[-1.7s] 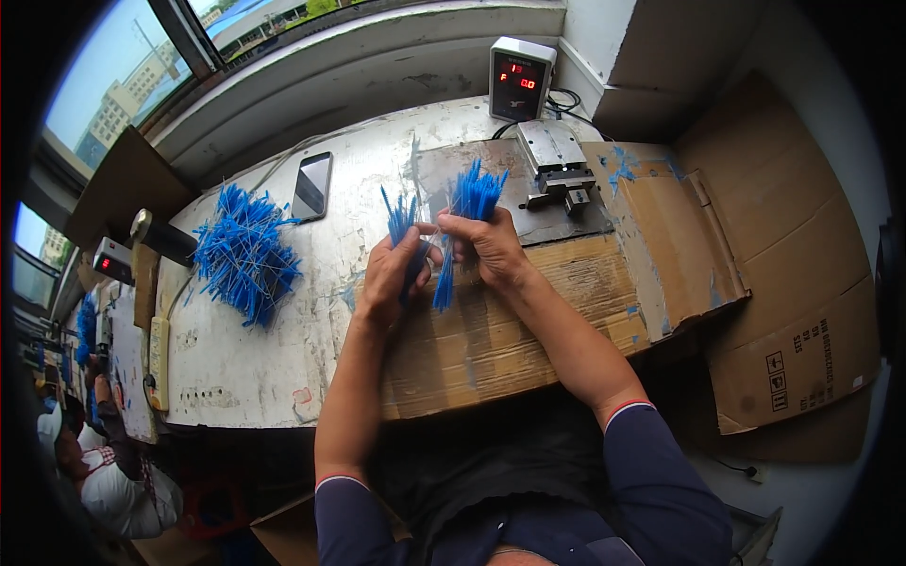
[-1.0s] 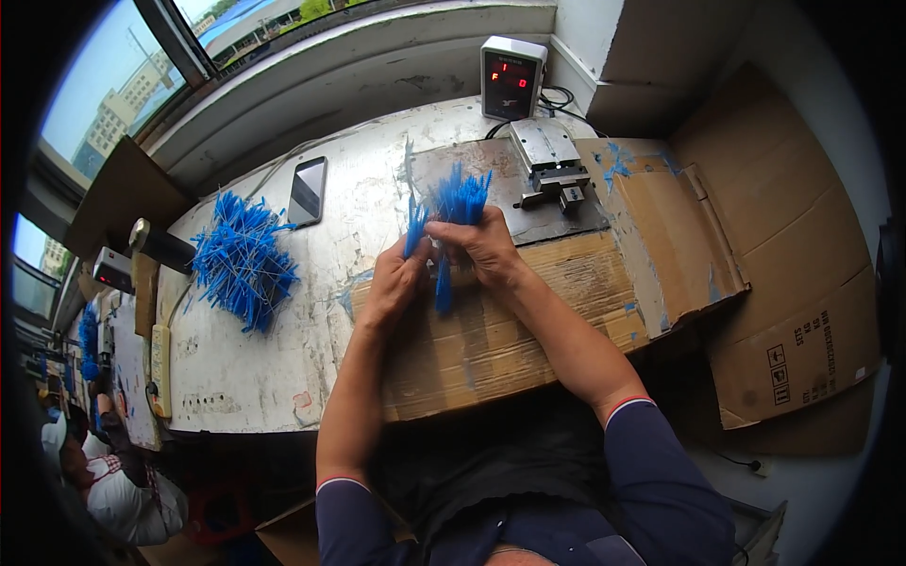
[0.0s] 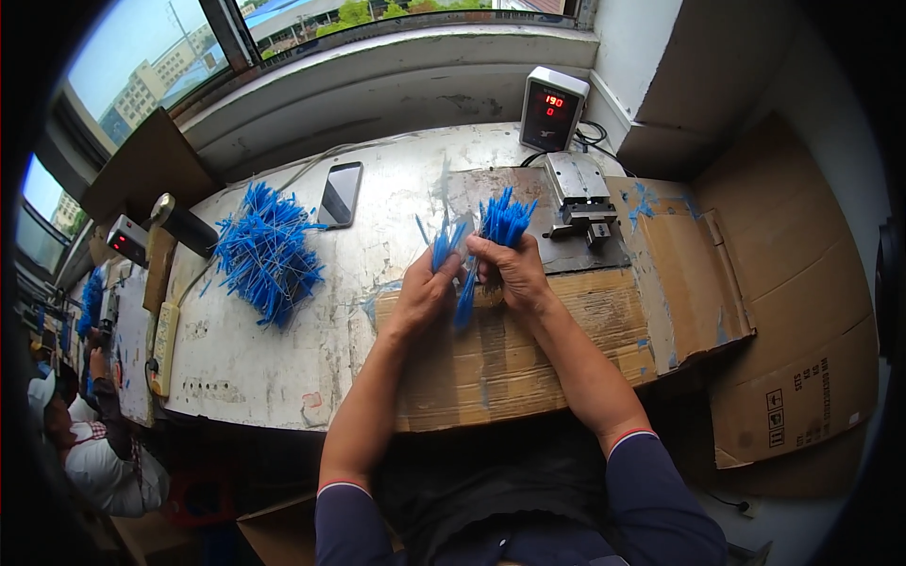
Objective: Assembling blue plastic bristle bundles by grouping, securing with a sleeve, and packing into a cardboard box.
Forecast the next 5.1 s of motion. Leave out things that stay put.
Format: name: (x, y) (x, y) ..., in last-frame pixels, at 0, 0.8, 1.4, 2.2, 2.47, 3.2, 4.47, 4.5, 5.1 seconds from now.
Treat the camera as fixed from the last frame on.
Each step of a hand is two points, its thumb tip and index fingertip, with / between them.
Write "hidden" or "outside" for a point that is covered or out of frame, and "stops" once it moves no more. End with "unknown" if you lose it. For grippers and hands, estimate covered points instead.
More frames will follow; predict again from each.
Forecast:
large bundle of blue bristles: (501, 228) (545, 223) (462, 294) (469, 248) (465, 249) (458, 257) (488, 230) (489, 229) (498, 233)
small bunch of blue bristles: (443, 248) (430, 252) (403, 239) (428, 240) (385, 243) (412, 261) (439, 252) (440, 251) (447, 258)
left hand: (455, 257)/(458, 259) (451, 247)/(464, 257) (418, 235)/(435, 230) (447, 252)/(443, 234) (418, 240)/(399, 209) (425, 251)/(432, 234) (456, 259)/(463, 278) (458, 259)/(463, 280) (464, 261)/(471, 281)
right hand: (470, 240)/(473, 239) (511, 214)/(514, 207) (436, 289)/(430, 273) (445, 272)/(442, 263) (441, 278)/(441, 269) (433, 286)/(432, 272) (459, 248)/(461, 240) (460, 248)/(462, 240) (469, 244)/(466, 232)

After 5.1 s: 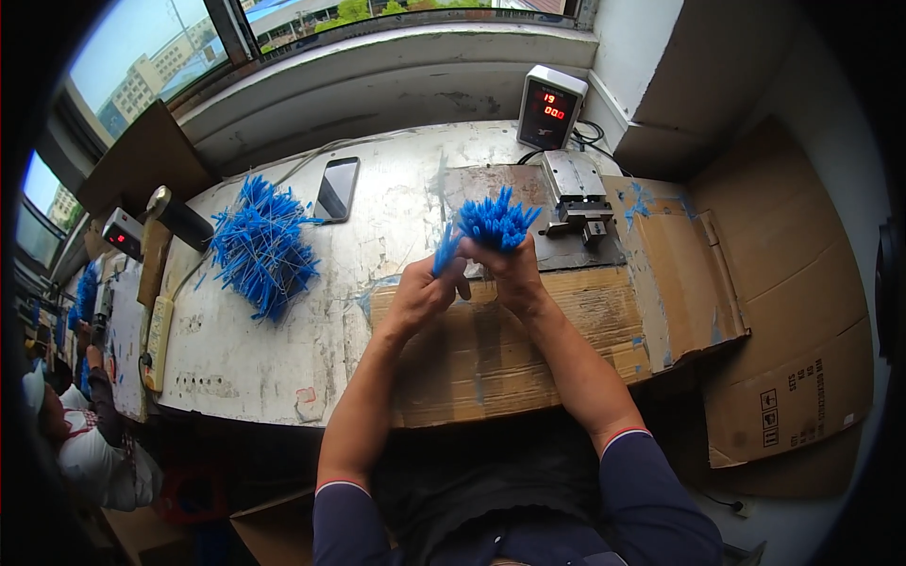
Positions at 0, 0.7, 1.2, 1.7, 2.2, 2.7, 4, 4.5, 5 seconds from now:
large bundle of blue bristles: (495, 229) (485, 229) (512, 214) (444, 260) (438, 264) (429, 277) (472, 234) (516, 213) (451, 267)
small bunch of blue bristles: (444, 253) (442, 255) (445, 249) (367, 233) (406, 207) (452, 192) (429, 264) (426, 252) (408, 251)
left hand: (461, 257)/(468, 277) (463, 263)/(471, 282) (463, 257)/(473, 272) (384, 224)/(404, 223) (430, 209)/(433, 217) (462, 203)/(463, 213) (429, 247)/(452, 271) (440, 255)/(444, 255) (426, 256)/(425, 252)
right hand: (466, 240)/(464, 227) (459, 247)/(461, 237) (486, 220)/(484, 213) (428, 283)/(425, 275) (428, 299)/(430, 293) (425, 304)/(426, 301) (447, 252)/(449, 256) (479, 222)/(484, 221) (454, 257)/(454, 241)

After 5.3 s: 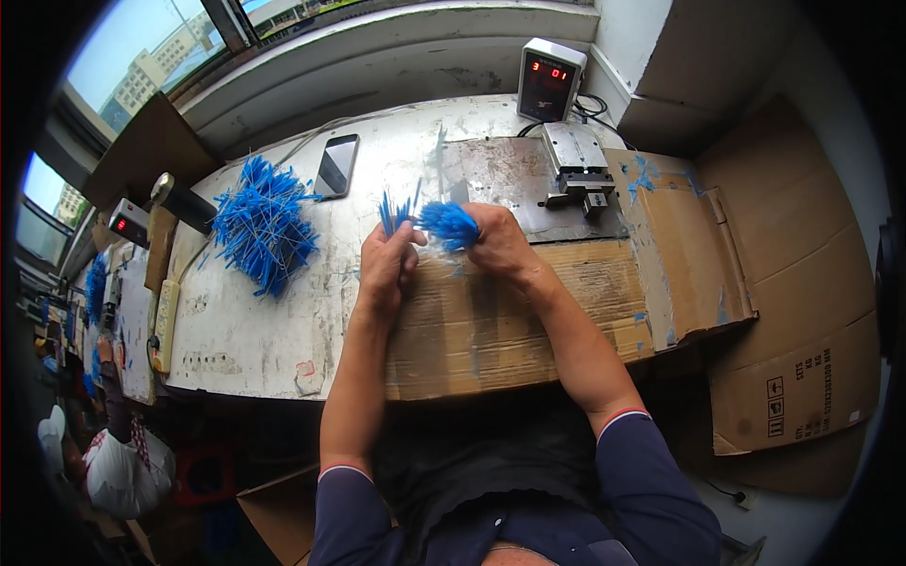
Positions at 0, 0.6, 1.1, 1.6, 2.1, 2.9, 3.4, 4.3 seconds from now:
large bundle of blue bristles: (450, 226) (470, 204) (476, 201) (501, 194) (492, 196) (514, 187) (499, 195) (525, 184)
small bunch of blue bristles: (395, 218) (430, 229) (425, 223) (415, 221) (418, 219) (423, 222) (434, 226) (411, 221)
left hand: (410, 224)/(414, 222) (449, 238)/(446, 213) (443, 238)/(445, 213) (432, 228)/(439, 225) (437, 228)/(442, 224) (439, 225)/(444, 227) (458, 238)/(457, 238) (436, 229)/(435, 231)
right hand: (451, 236)/(450, 229) (442, 225)/(446, 221) (445, 221)/(448, 213) (463, 202)/(466, 196) (458, 206)/(455, 196) (480, 189)/(479, 184) (468, 198)/(464, 192) (489, 186)/(488, 183)

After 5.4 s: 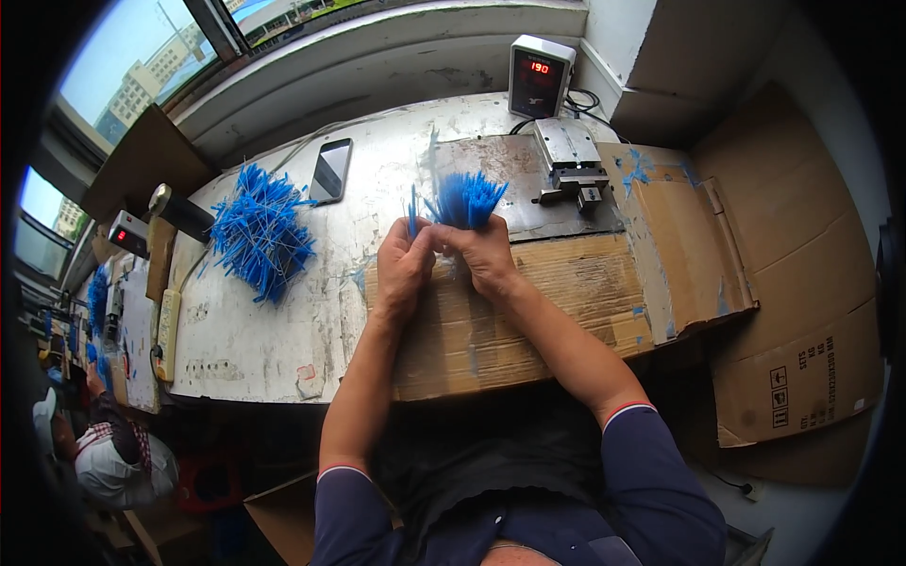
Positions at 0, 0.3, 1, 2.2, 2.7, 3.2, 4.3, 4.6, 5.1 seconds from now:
large bundle of blue bristles: (466, 207) (470, 204) (488, 189) (492, 190) (505, 186) (515, 185) (525, 178) (491, 193) (499, 185)
small bunch of blue bristles: (412, 221) (414, 220) (431, 225) (449, 224) (456, 213) (443, 198) (443, 189) hidden hidden
left hand: (427, 227)/(429, 227) (430, 227)/(434, 227) (423, 227)/(449, 236) (438, 237)/(458, 250) (434, 229)/(440, 226) (430, 227)/(441, 237) (436, 211)/(447, 224) (453, 219)/(460, 222) (401, 211)/(414, 212)
right hand: (433, 225)/(439, 220) (439, 221)/(444, 217) (458, 205)/(460, 196) (462, 205)/(468, 203) (472, 191)/(475, 195) (484, 190)/(483, 184) (495, 180)/(490, 179) (466, 202)/(463, 197) (469, 201)/(470, 189)

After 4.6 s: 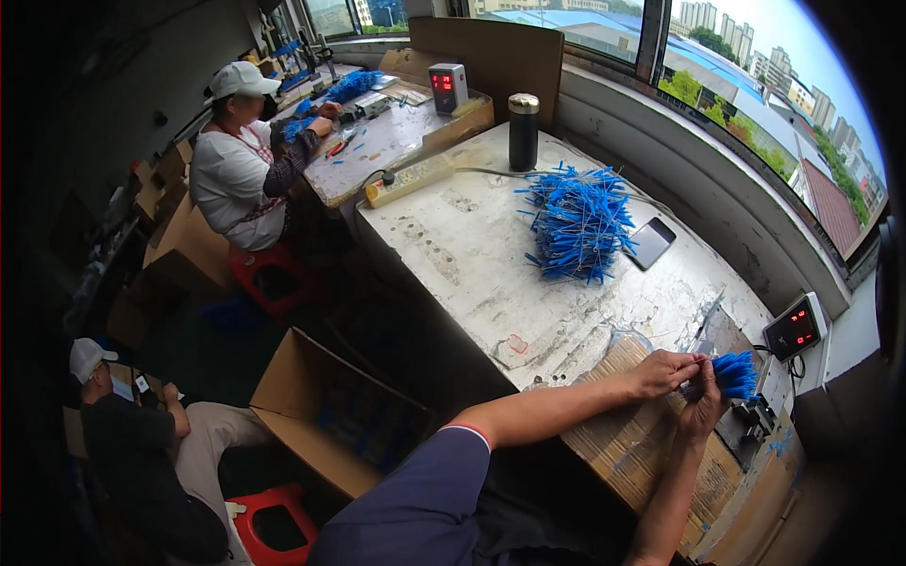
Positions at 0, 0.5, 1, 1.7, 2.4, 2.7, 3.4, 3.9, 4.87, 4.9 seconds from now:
large bundle of blue bristles: (726, 375) (734, 375) (716, 362) (708, 363) (690, 380) (674, 367) (673, 374) (677, 357) (743, 369) (745, 369)
left hand: (698, 366)/(695, 371) (682, 328)/(681, 335) (667, 353)/(666, 353) (689, 349)/(693, 333) (701, 396)/(719, 359) (705, 371)/(718, 344) (717, 379)/(713, 359) (661, 338)/(673, 334) (658, 310)/(664, 316) (657, 309)/(663, 315)
right hand: (710, 364)/(711, 359) (712, 365)/(719, 359) (698, 364)/(700, 356) (682, 360)/(688, 352) (654, 371)/(670, 346) (638, 369)/(648, 351) (645, 374)/(650, 357) (657, 358)/(663, 346) (725, 356)/(735, 353) (727, 353)/(737, 350)

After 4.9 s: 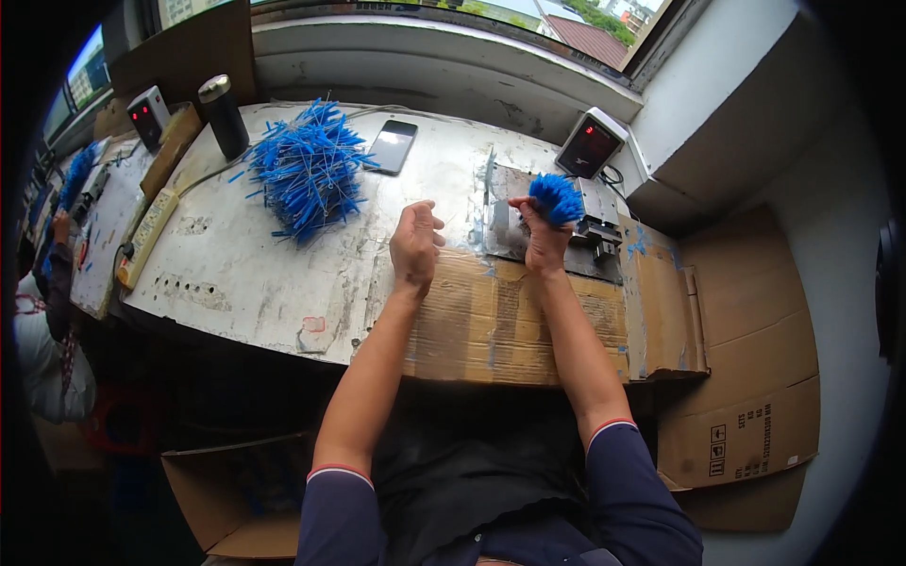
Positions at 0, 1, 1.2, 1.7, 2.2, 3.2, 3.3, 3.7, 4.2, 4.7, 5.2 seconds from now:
large bundle of blue bristles: (553, 202) (536, 218) (538, 219) (526, 219) (543, 220) (509, 220) (503, 224) (501, 223) (491, 229) (512, 232) (559, 186)
left hand: (422, 202)/(434, 204) (495, 255)/(487, 252) (485, 247)/(479, 246) (478, 249)/(477, 240) (461, 239)/(458, 240) (486, 204)/(488, 197) (481, 198)/(480, 188) (481, 219)/(476, 203) (496, 242)/(500, 231) (493, 247)/(493, 193) (490, 214)/(487, 193)
right hand: (525, 199)/(534, 190) (509, 216)/(511, 208) (515, 217)/(513, 211) (509, 222)/(502, 211) (515, 218)/(516, 207) (479, 234)/(483, 223) (474, 234)/(478, 222) (482, 243)/(480, 229) (476, 259)/(473, 233) (485, 244)/(486, 224) (536, 189)/(540, 183)

